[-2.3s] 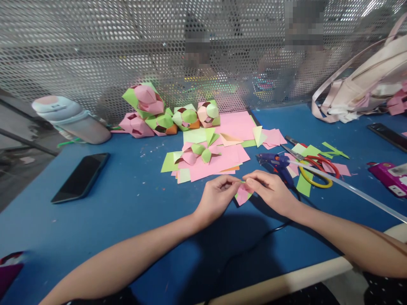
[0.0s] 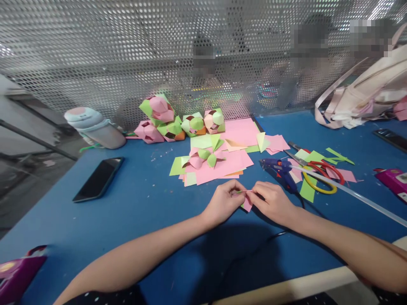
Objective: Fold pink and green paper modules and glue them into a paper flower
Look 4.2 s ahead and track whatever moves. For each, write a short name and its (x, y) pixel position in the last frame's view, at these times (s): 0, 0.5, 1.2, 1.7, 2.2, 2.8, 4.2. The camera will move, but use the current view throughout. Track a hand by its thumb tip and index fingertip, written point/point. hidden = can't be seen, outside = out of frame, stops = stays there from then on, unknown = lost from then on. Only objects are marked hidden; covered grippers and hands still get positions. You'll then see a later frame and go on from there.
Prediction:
folded pink paper petal module: (247, 202) (241, 188) (230, 166) stops
left hand: (246, 195)/(247, 195) (240, 184)/(244, 182) (218, 170)/(222, 164) (195, 154)/(196, 142) (194, 145)/(196, 141) (227, 169)/(230, 163) (227, 172)/(233, 171)
right hand: (250, 192)/(255, 201) (254, 190)/(252, 189) (274, 207)/(269, 207) (250, 205)/(248, 206) (244, 203)/(244, 204) (254, 206)/(250, 208) (254, 209)/(254, 212)

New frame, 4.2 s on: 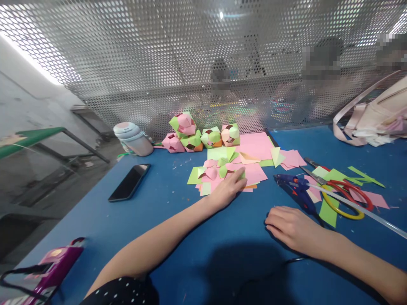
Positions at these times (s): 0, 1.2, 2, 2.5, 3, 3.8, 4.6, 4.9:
blue hot glue gun: (294, 185) (298, 185) (207, 176) (172, 169) (174, 167) (170, 167) (176, 165) (176, 165)
right hand: (270, 226)/(269, 230) (306, 197)/(311, 195) (200, 186)/(208, 184) (163, 174)/(175, 174) (169, 176)/(175, 173) (169, 180)/(176, 174) (294, 165)/(291, 165) (293, 167)/(290, 171)

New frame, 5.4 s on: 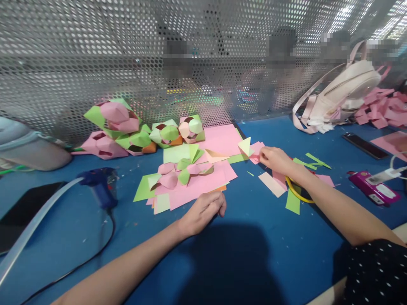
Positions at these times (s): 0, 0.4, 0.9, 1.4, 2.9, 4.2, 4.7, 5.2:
small pink paper square: (257, 152) (254, 155) (225, 198) (236, 184) (237, 205) (236, 212) stops
pale green paper triangle: (245, 147) (247, 151) (253, 162) stops
left hand: (224, 199)/(224, 214) (229, 202)/(227, 207) (224, 198)/(224, 185) (213, 185)/(216, 191) (223, 203)/(228, 196) (219, 200)/(225, 204) stops
right hand: (262, 156)/(261, 159) (263, 161)/(259, 161) (244, 212)/(241, 209) (250, 186)/(249, 187) (244, 199)/(242, 196) (249, 215)/(237, 214) (248, 217)/(238, 215) (247, 217)/(239, 217)

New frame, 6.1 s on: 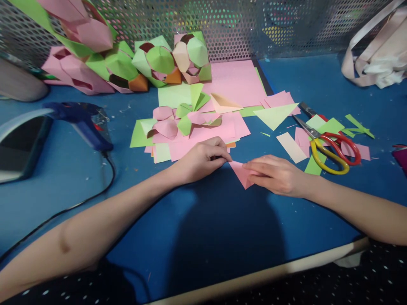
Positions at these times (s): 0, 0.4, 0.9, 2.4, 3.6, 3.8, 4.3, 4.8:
small pink paper square: (243, 174) (243, 174) (243, 173) (248, 171) (249, 173) (250, 173) (252, 176) (251, 178)
left hand: (226, 159)/(234, 163) (225, 159)/(234, 163) (225, 159)/(233, 163) (238, 183)/(244, 176) (234, 176)/(231, 173) (229, 170)/(228, 175) (246, 188)/(254, 175) (251, 200)/(247, 181)
right hand: (255, 180)/(244, 172) (259, 184)/(250, 184) (256, 187)/(244, 184) (256, 192)/(246, 183) (282, 188)/(280, 184) (283, 185)/(281, 187) (269, 174)/(257, 169) (267, 174)/(255, 169)

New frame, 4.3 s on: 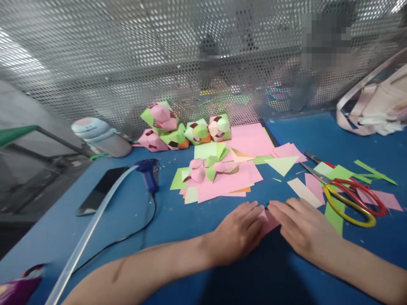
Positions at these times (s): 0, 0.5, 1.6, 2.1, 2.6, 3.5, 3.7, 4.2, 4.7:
small pink paper square: (268, 221) (267, 223) (264, 209) (264, 212) (266, 216) (265, 214) (265, 210) (277, 203) (264, 204)
left hand: (262, 234)/(269, 220) (268, 249)/(263, 226) (245, 204)/(246, 195) (247, 200)/(250, 198) (246, 206)/(254, 203) (247, 207)/(252, 202) (250, 207)/(252, 202) (245, 193)/(249, 197) (255, 209)/(254, 192)
right hand: (284, 219)/(271, 214) (282, 220)/(270, 214) (278, 202)/(270, 183) (288, 196)/(286, 197) (284, 203)/(282, 201) (296, 185)/(291, 175) (277, 202)/(273, 186) (278, 195)/(277, 197) (270, 196)/(277, 205)

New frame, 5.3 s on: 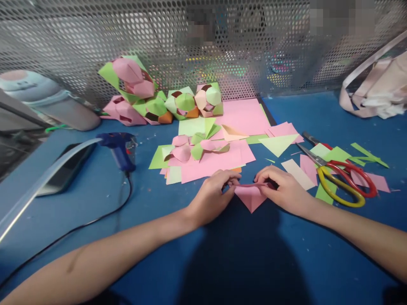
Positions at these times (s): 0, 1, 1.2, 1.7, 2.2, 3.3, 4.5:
left hand: (232, 185)/(241, 177) (228, 184)/(238, 190) stops
right hand: (265, 184)/(260, 187) (259, 200)/(250, 197) (258, 201)/(250, 199) (259, 204)/(256, 205) (259, 203)/(255, 204) stops

